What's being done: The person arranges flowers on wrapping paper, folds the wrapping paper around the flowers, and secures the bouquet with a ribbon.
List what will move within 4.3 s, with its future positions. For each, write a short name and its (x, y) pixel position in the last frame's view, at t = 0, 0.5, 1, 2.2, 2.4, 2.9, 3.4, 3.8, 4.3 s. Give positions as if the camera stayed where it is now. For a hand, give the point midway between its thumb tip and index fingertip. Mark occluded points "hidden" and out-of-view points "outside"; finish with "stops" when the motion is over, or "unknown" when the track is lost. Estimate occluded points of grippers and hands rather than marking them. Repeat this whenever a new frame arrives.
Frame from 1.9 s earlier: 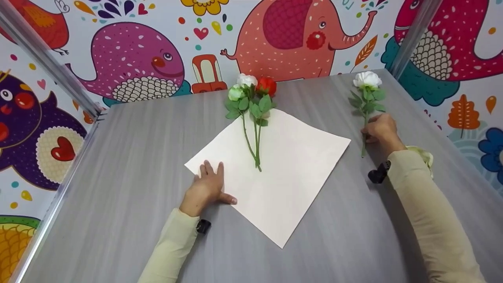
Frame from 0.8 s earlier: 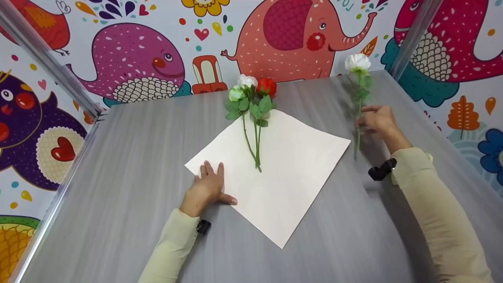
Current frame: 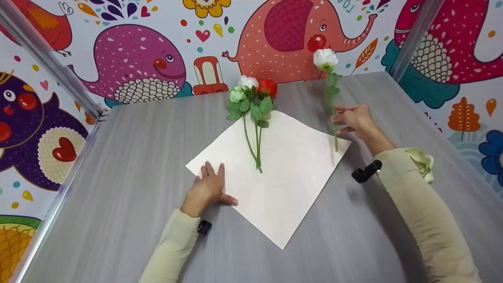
large white rose: (331, 90) (306, 94) (277, 100) (260, 107) stops
right hand: (332, 115) (308, 120) (284, 128) (266, 135) (266, 136) (269, 137) (273, 148) (278, 184) (294, 206)

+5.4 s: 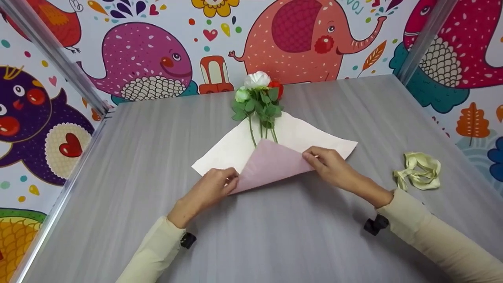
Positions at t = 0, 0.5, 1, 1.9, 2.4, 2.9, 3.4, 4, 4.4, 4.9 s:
left hand: (238, 184) (243, 161) (242, 159) (236, 184) (224, 186) (218, 186) (215, 168) stops
right hand: (303, 163) (303, 147) (270, 166) (271, 160) (244, 164) (238, 167) (242, 166) (280, 160) (310, 159) (339, 160)

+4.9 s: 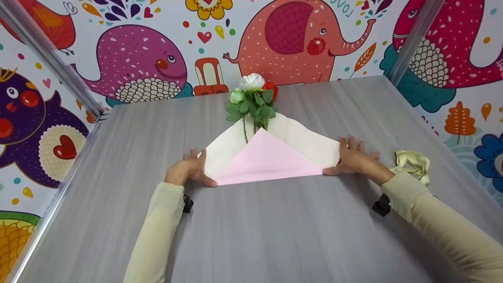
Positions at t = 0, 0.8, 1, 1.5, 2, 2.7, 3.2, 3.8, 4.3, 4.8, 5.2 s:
pink and cream wrapping paper: (266, 152) (267, 152) (267, 152) (268, 151) (268, 151) (268, 149) (270, 147) (279, 148) stops
left hand: (209, 169) (208, 164) (202, 156) (198, 158) (200, 170) (210, 163) (219, 159) (241, 139) (255, 151) (241, 156) (243, 153)
right hand: (332, 158) (320, 156) (303, 155) (281, 158) (261, 170) (255, 175) (262, 175) (272, 147) (259, 139) (248, 155) (258, 155)

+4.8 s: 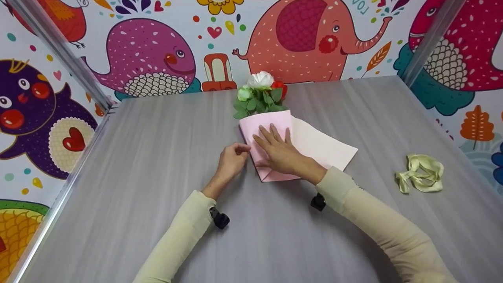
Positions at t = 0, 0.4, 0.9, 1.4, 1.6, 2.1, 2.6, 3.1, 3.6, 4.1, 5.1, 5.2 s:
right hand: (255, 154) (265, 154) (258, 163) (258, 163) (257, 166) (257, 169) (262, 165) (266, 165) (260, 167) (248, 163) (254, 167) (255, 170)

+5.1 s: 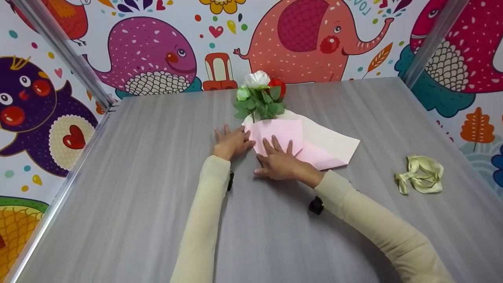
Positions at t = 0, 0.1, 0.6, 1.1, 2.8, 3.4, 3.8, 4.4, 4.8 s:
right hand: (254, 167) (255, 170) (260, 182) (266, 188) (349, 143) (360, 152) (355, 150) (354, 151) (355, 141)

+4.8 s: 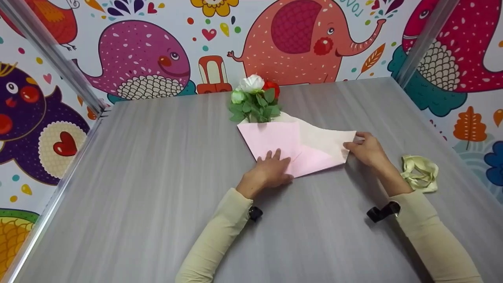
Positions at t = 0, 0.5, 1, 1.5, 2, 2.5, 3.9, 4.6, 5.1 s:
pink and cream wrapping paper: (287, 146) (283, 142) (274, 141) (268, 142) (265, 143) (262, 145) stops
left hand: (291, 171) (292, 174) (292, 162) (273, 165) (264, 170) (267, 172) (277, 162) stops
right hand: (351, 142) (326, 133) (300, 138) (292, 145) (280, 151) (270, 158) (276, 155) (281, 147) (284, 139)

